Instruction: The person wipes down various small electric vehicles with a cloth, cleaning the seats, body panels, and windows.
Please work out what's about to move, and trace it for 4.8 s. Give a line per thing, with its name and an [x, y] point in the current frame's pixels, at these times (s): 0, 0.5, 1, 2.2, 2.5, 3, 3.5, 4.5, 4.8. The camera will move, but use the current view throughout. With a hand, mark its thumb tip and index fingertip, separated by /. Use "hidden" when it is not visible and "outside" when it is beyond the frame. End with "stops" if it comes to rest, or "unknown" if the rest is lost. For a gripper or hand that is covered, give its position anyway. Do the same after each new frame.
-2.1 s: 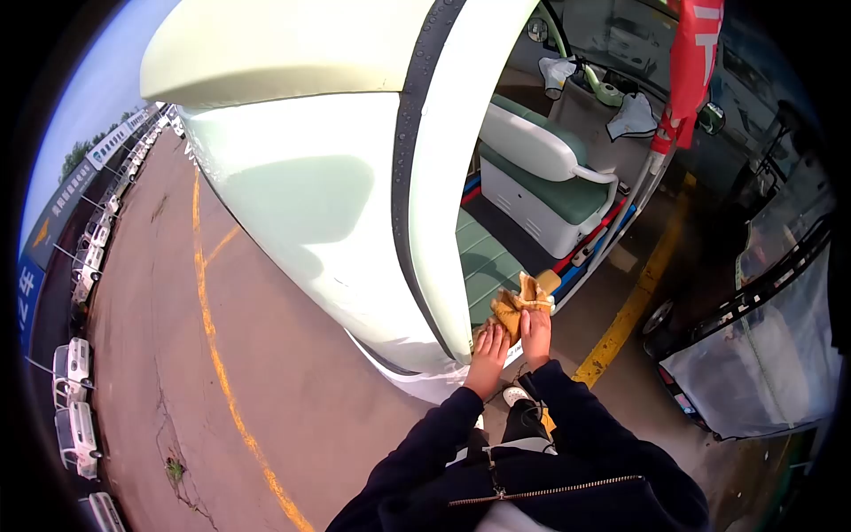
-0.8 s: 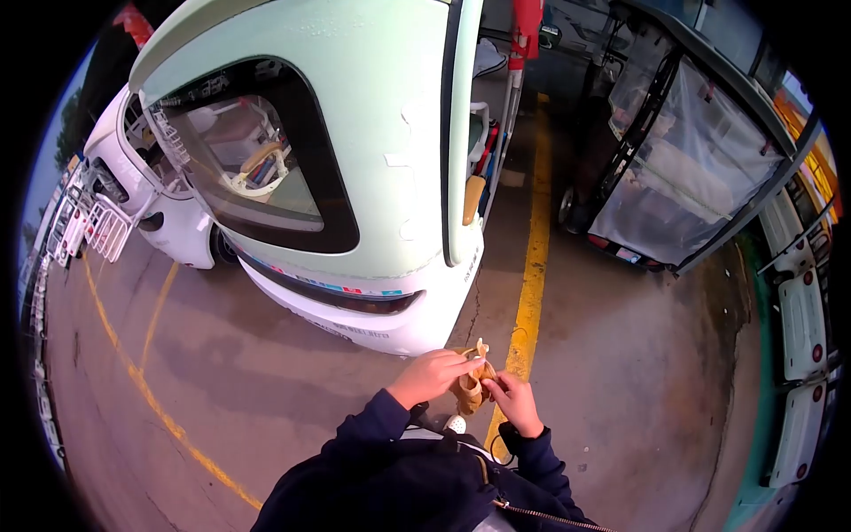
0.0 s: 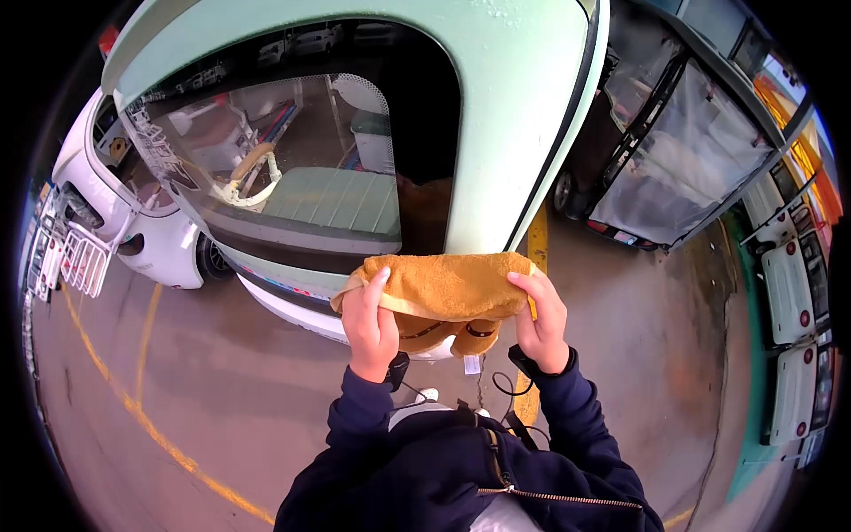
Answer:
orange cleaning cloth: [443, 290] [418, 240] [426, 307] [675, 377] [681, 367] [720, 311] [729, 299] [766, 317] [777, 312]
left hand: [374, 297]/[382, 268] [432, 270]/[414, 236] [425, 334]/[413, 307] [671, 366]/[671, 360] [686, 352]/[685, 345] [723, 302]/[722, 295] [735, 291]/[734, 285] [764, 303]/[763, 301] [774, 304]/[776, 300]
right hand: [515, 295]/[509, 273] [429, 254]/[398, 222] [443, 327]/[440, 298] [661, 396]/[670, 390] [681, 382]/[675, 377] [714, 319]/[708, 313] [724, 305]/[720, 301] [771, 323]/[768, 325] [781, 319]/[779, 321]

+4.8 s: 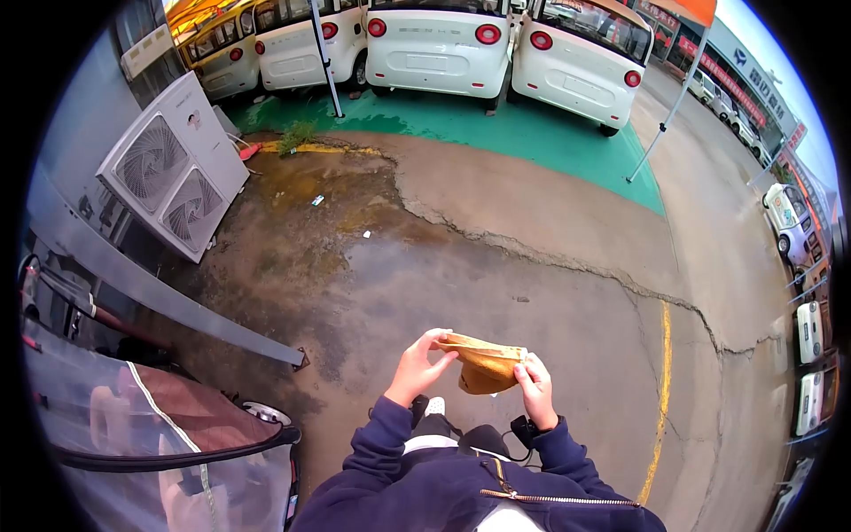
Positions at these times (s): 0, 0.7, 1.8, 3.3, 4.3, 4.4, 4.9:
orange cleaning cloth: [485, 364] [537, 191] [496, 71] [430, 31] [441, 18] [435, 17] [391, 16]
left hand: [454, 356]/[445, 328] [519, 211]/[519, 215] [497, 62]/[494, 62] [423, 34]/[424, 33] [437, 22]/[439, 18] [430, 22]/[431, 17] [392, 22]/[388, 17]
right hand: [514, 366]/[513, 372] [558, 163]/[559, 170] [505, 80]/[498, 85] [439, 29]/[439, 30] [437, 20]/[445, 18] [430, 19]/[438, 17] [386, 16]/[392, 14]

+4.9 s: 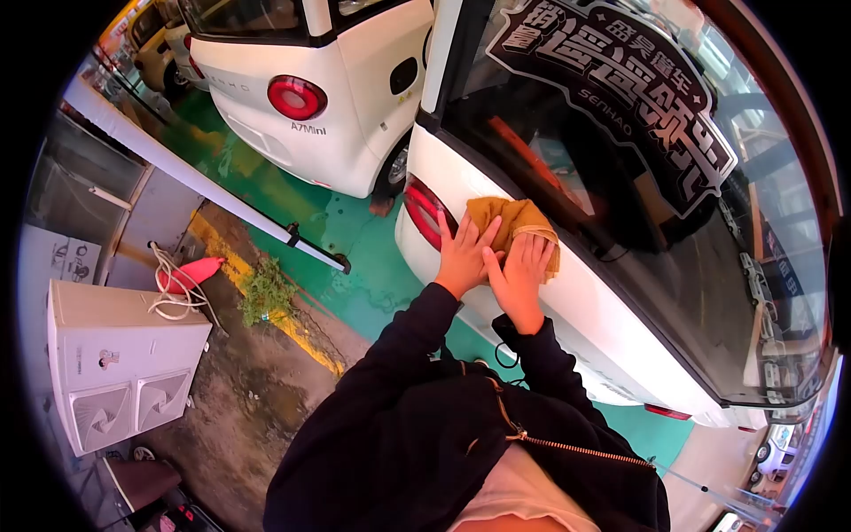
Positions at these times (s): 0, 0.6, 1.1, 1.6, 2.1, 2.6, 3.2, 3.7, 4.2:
orange cleaning cloth: [512, 229] [436, 216] [440, 244] [465, 226] [532, 238] [627, 329] [687, 395] [656, 381] [686, 405]
left hand: [499, 251]/[498, 217] [444, 243]/[432, 221] [448, 275]/[441, 249] [469, 251]/[442, 215] [529, 266]/[515, 221] [614, 346]/[626, 313] [681, 412]/[695, 401] [637, 394]/[656, 379] [678, 419]/[688, 417]
right hand: [485, 250]/[520, 227] [397, 233]/[400, 209] [422, 266]/[426, 245] [458, 252]/[469, 235] [521, 271]/[536, 250] [622, 355]/[633, 341] [681, 402]/[684, 395] [650, 399]/[653, 390] [680, 412]/[685, 408]

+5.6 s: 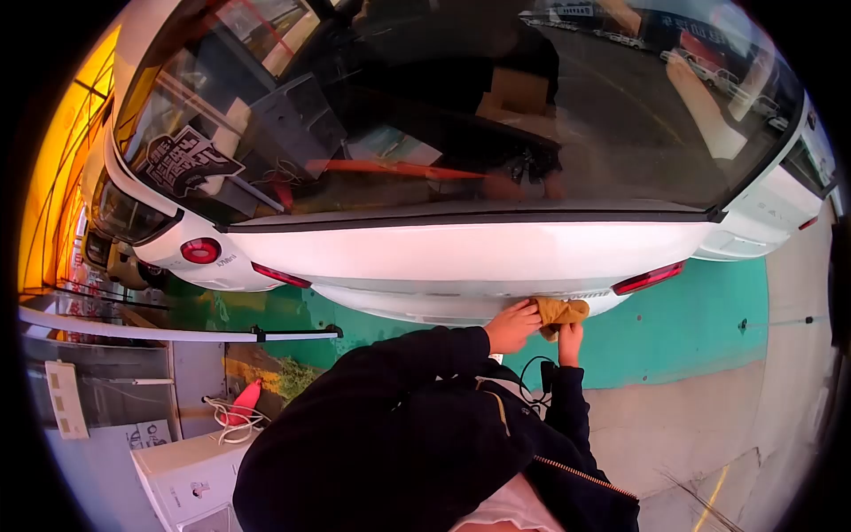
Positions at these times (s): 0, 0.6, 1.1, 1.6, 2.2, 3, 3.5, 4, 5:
orange cleaning cloth: [558, 314] [434, 312] [408, 269] [351, 109] [398, 187] [570, 267] [372, 369] [276, 427] [210, 413]
left hand: [526, 335]/[542, 324] [396, 336]/[397, 326] [370, 294]/[348, 265] [361, 149]/[305, 119] [416, 220]/[380, 194] [547, 312]/[562, 282] [360, 371]/[360, 364] [277, 428]/[264, 431] [211, 424]/[203, 419]
right hand: [563, 317]/[563, 316] [462, 310]/[475, 311] [457, 260]/[456, 256] [343, 133]/[354, 82] [420, 211]/[401, 181] [569, 282]/[573, 256] [432, 360]/[423, 337] [266, 412]/[256, 415] [201, 407]/[210, 417]

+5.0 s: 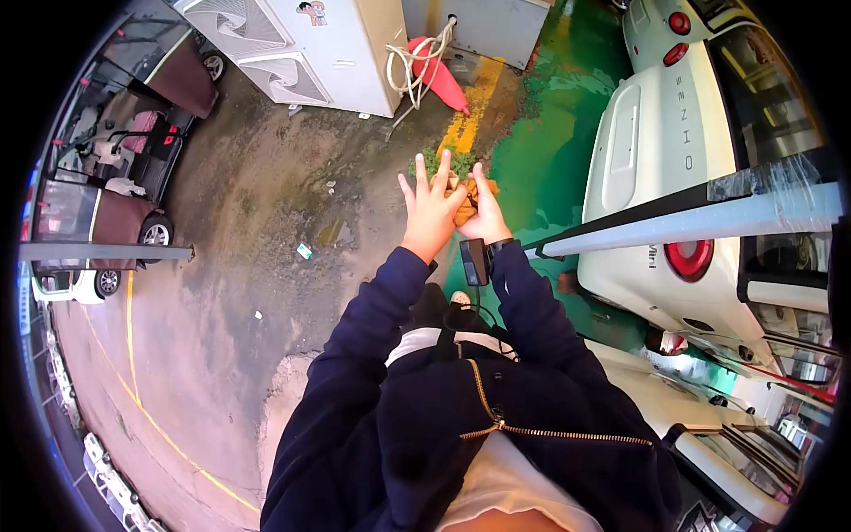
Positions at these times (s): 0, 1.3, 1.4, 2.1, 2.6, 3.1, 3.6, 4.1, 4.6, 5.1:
orange cleaning cloth: [465, 197] [324, 127] [325, 127] [324, 133] [325, 153] [330, 154] [348, 135] [473, 71] [619, 51] [690, 77]
left hand: [444, 200]/[458, 184] [343, 142]/[325, 137] [333, 150]/[315, 142] [338, 149]/[328, 158] [349, 176]/[347, 177] [350, 179]/[348, 176] [356, 151]/[353, 148] [474, 85]/[471, 82] [612, 60]/[613, 54] [678, 66]/[680, 82]
right hand: [481, 167]/[455, 171] [308, 106]/[305, 110] [318, 102]/[315, 104] [308, 125]/[311, 123] [315, 143]/[312, 144] [320, 140]/[316, 147] [404, 107]/[409, 89] [574, 77]/[576, 74] [642, 62]/[635, 62] [692, 76]/[693, 79]

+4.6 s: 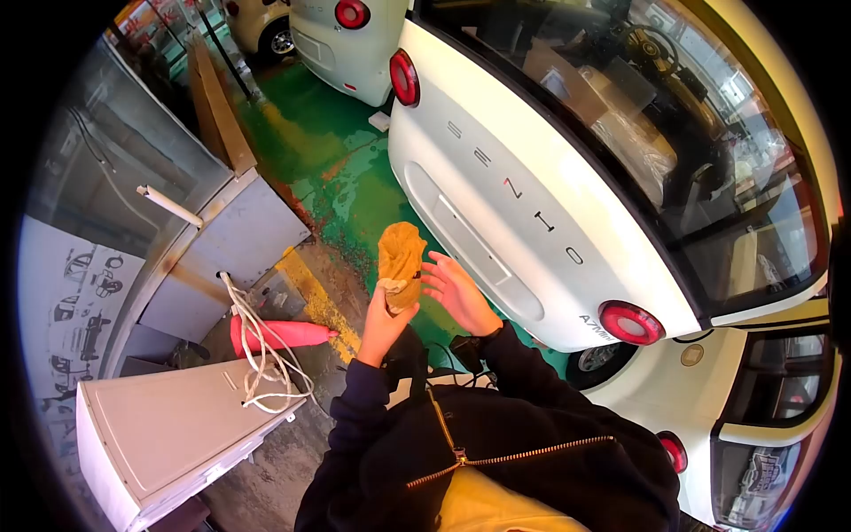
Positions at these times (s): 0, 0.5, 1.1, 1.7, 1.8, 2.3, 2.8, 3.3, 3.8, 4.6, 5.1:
orange cleaning cloth: [400, 263] [479, 144] [535, 152] [532, 138] [532, 134] [533, 159] [515, 169] [521, 171] [510, 215] [528, 140] [541, 118]
left hand: [416, 305]/[400, 277] [452, 145]/[469, 155] [510, 126]/[521, 127] [521, 110]/[527, 111] [523, 113]/[531, 102] [535, 147]/[542, 143] [546, 202]/[542, 190] [560, 203]/[549, 195] [550, 222]/[543, 220] [523, 90]/[524, 99] [521, 66]/[524, 78]
right hand: [443, 263]/[430, 257] [489, 154]/[492, 153] [575, 170]/[580, 168] [561, 153]/[573, 146] [560, 151]/[572, 145] [602, 159]/[605, 157] [617, 127]/[625, 126] [608, 116]/[604, 110] [622, 115]/[633, 116] [532, 161]/[545, 156] [482, 147]/[495, 165]

